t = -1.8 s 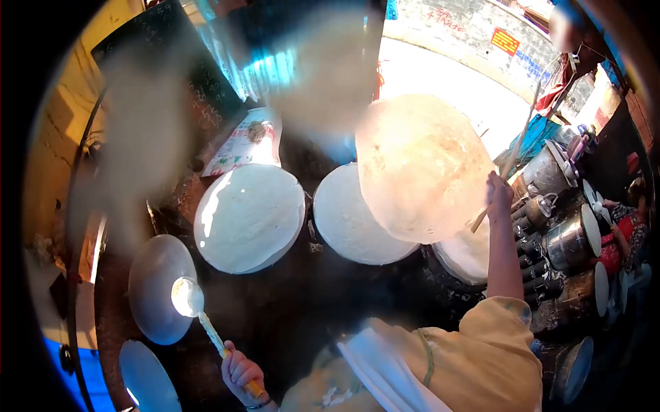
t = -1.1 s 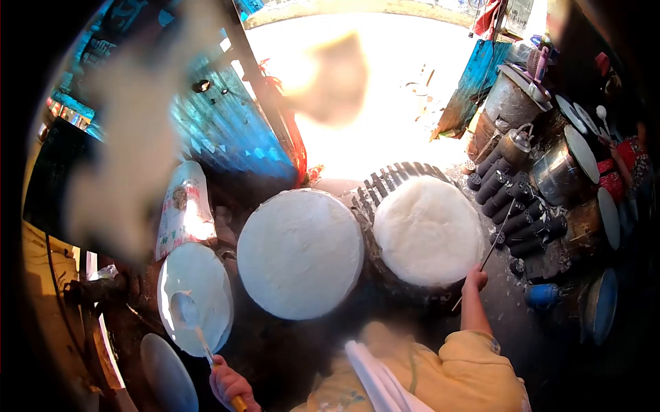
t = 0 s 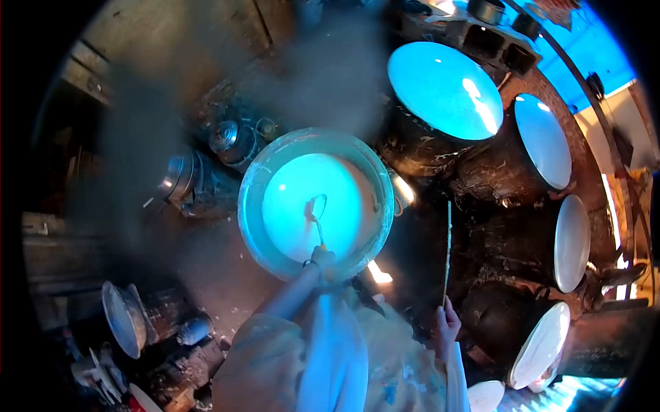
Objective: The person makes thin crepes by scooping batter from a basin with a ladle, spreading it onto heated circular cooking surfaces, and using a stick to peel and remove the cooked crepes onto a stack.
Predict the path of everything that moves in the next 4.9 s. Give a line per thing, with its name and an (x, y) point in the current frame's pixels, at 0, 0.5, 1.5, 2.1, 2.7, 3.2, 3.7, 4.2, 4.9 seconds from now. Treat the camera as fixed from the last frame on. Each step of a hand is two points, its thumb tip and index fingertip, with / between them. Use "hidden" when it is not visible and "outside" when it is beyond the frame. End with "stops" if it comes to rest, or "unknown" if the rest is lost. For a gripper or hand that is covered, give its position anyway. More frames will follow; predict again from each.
ladle with yellow handle: (320, 233) (334, 226) (253, 239) (448, 185) (592, 295) (585, 271) (592, 246) (590, 218) (578, 197)
long flat wooden stick: (449, 263) (374, 242) (309, 176) (474, 209) (564, 302) (562, 290) (559, 272) (576, 256) (584, 259)
left hand: (339, 247)/(336, 247) (339, 243)/(339, 241) (251, 259)/(261, 254) (418, 238)/(434, 231) (585, 303)/(584, 302) (576, 272)/(580, 268) (582, 242)/(587, 244) (580, 222)/(584, 217) (566, 216)/(568, 201)
right hand: (439, 306)/(442, 295) (387, 268)/(379, 260) (362, 241)/(360, 214) (467, 271)/(480, 260) (550, 310)/(551, 308) (558, 291)/(556, 291) (556, 270)/(554, 269) (572, 259)/(568, 259) (580, 277)/(577, 274)

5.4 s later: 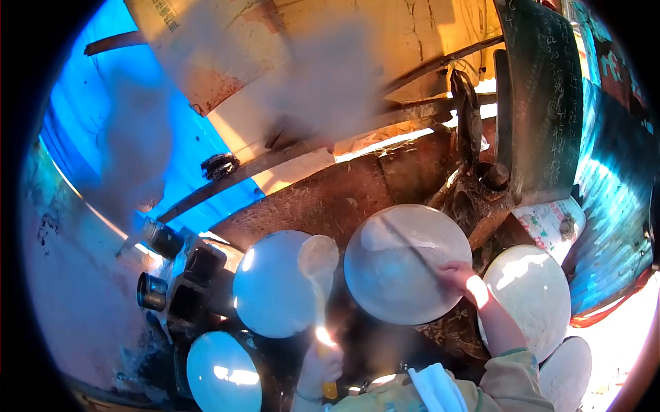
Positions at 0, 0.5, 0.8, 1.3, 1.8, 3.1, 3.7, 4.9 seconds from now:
ladle with yellow handle: (321, 309) (293, 322) (303, 310) (306, 319) (303, 324) (324, 342) (277, 401) (292, 391)
long flat wooden stick: (423, 257) (416, 275) (414, 272) (414, 294) (417, 276) (435, 260) (360, 342) (447, 324)
left hand: (335, 349)/(334, 329) (319, 365)/(313, 340) (325, 361)/(319, 330) (323, 361)/(325, 335) (321, 363)/(318, 337) (343, 376)/(341, 354) outside/(293, 407) outside/(305, 399)
right hand: (440, 269)/(439, 267) (447, 286)/(442, 281) (427, 276)/(425, 271) (448, 299)/(443, 296) (450, 280)/(444, 277) (461, 275)/(458, 271) (353, 342)/(351, 342) (442, 342)/(439, 350)

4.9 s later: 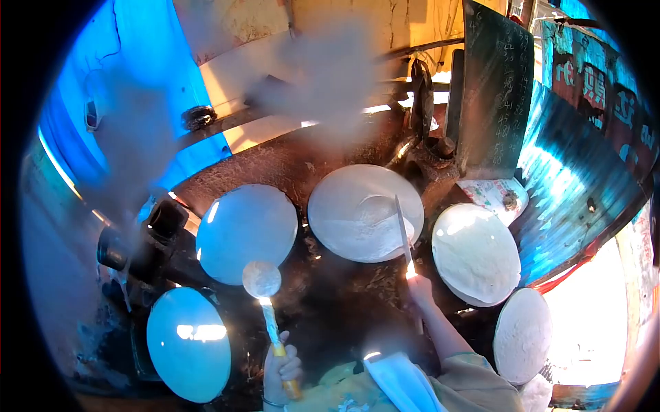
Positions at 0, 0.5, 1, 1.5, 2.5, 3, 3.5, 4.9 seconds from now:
ladle with yellow handle: (270, 322) (283, 308) (304, 303) (310, 301) (365, 228) (352, 247) (332, 218) (419, 224)
long flat wooden stick: (408, 257) (418, 240) (405, 248) (403, 253) (394, 257) (379, 270) (375, 209) (439, 256)
left hand: (286, 357)/(284, 332) (298, 340)/(299, 319) (308, 329)/(316, 314) (316, 333)/(322, 311) (381, 256)/(371, 247) (366, 259)/(364, 266) (329, 230)/(337, 227) (423, 250)/(422, 248)
right hand: (405, 275)/(403, 284) (419, 246)/(415, 253) (405, 252)/(403, 258) (402, 264)/(403, 266) (410, 281)/(406, 285) (382, 271)/(383, 275) (384, 252)/(383, 243) (439, 274)/(435, 272)

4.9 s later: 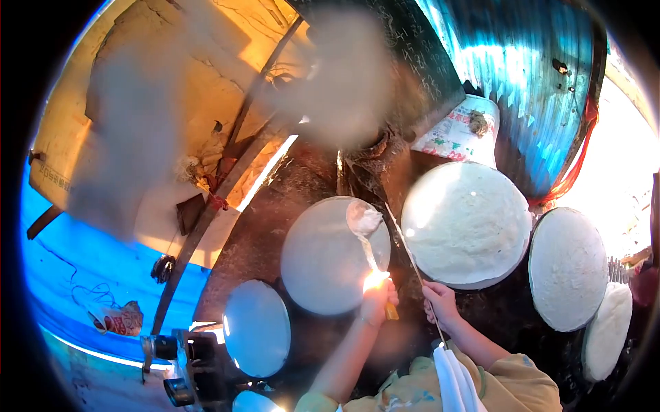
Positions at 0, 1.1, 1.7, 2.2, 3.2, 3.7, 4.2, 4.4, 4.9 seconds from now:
ladle with yellow handle: (369, 253) outside outside outside outside outside outside hidden hidden
long flat wooden stick: (415, 266) hidden outside (280, 401) outside outside outside outside (414, 317)
left hand: (390, 276)/(386, 276) outside outside outside outside outside outside outside outside
right hand: (424, 286)/(421, 283) (344, 350)/(339, 340) outside (303, 404)/(301, 396) outside outside outside outside (453, 333)/(454, 330)

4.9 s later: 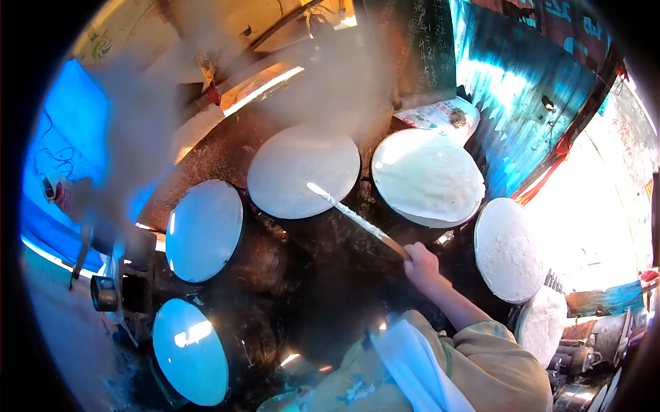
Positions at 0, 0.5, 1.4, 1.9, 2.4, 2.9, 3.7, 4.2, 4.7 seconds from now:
long flat wooden stick: (371, 229) (392, 203) (544, 150) (616, 315) (542, 373) (563, 309) (336, 380) outside outside
thin round crepe: (428, 177) (429, 172) (530, 220) (575, 275) (541, 329) stops
left hand: (295, 371)/(291, 372) (305, 373)/(301, 373) (308, 375)/(307, 371) (337, 347)/(338, 341) (350, 354)/(350, 348) (323, 411)/(322, 403) outside/(356, 411) outside outside
right hand: (405, 254)/(406, 251) (420, 203)/(421, 202) (562, 179)/(567, 182) (599, 314)/(596, 318) (532, 368)/(526, 372) (553, 308)/(547, 310) (385, 393)/(377, 387) outside outside

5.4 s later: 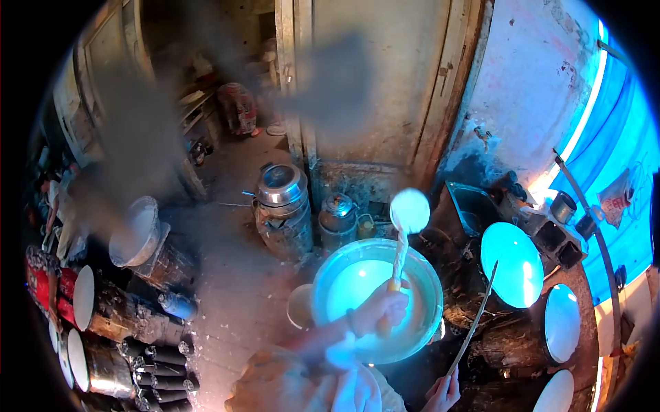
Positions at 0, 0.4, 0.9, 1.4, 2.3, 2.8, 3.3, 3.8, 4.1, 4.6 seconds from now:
ladle with yellow handle: (399, 257) (391, 291) (413, 263) (516, 381) hidden hidden outside outside outside outside
long flat wooden stick: (473, 328) (470, 331) (473, 330) (499, 401) outside outside outside outside outside hidden
left hand: (406, 295)/(410, 286) (391, 299)/(398, 298) (405, 293)/(410, 284) (487, 395)/(492, 394) unknown
right hand: (450, 369)/(456, 357) (447, 372)/(453, 361) (447, 373)/(455, 362) outside outside outside outside outside outside unknown

